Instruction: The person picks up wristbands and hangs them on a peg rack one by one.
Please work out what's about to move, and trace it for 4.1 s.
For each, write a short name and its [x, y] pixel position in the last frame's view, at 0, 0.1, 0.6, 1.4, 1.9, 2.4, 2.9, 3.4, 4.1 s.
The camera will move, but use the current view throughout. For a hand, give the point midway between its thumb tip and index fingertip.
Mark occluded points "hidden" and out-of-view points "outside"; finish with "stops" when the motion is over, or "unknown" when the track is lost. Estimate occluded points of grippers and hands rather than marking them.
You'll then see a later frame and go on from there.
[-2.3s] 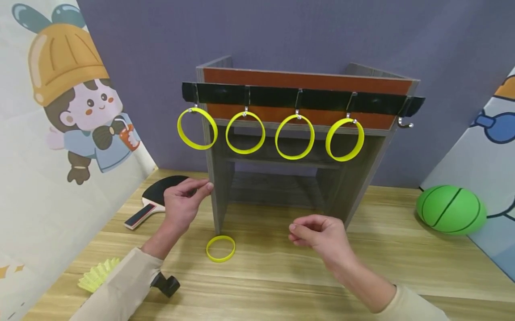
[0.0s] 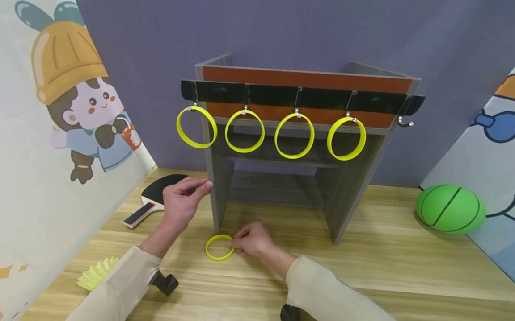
yellow wristband: [220, 248] [220, 248] [220, 248] [238, 259] [260, 263] [302, 258] [337, 235] [374, 203] [409, 143]
right hand: [232, 246] [232, 246] [232, 247] [253, 254] [276, 259] [321, 255] [361, 233] [400, 204] [434, 149]

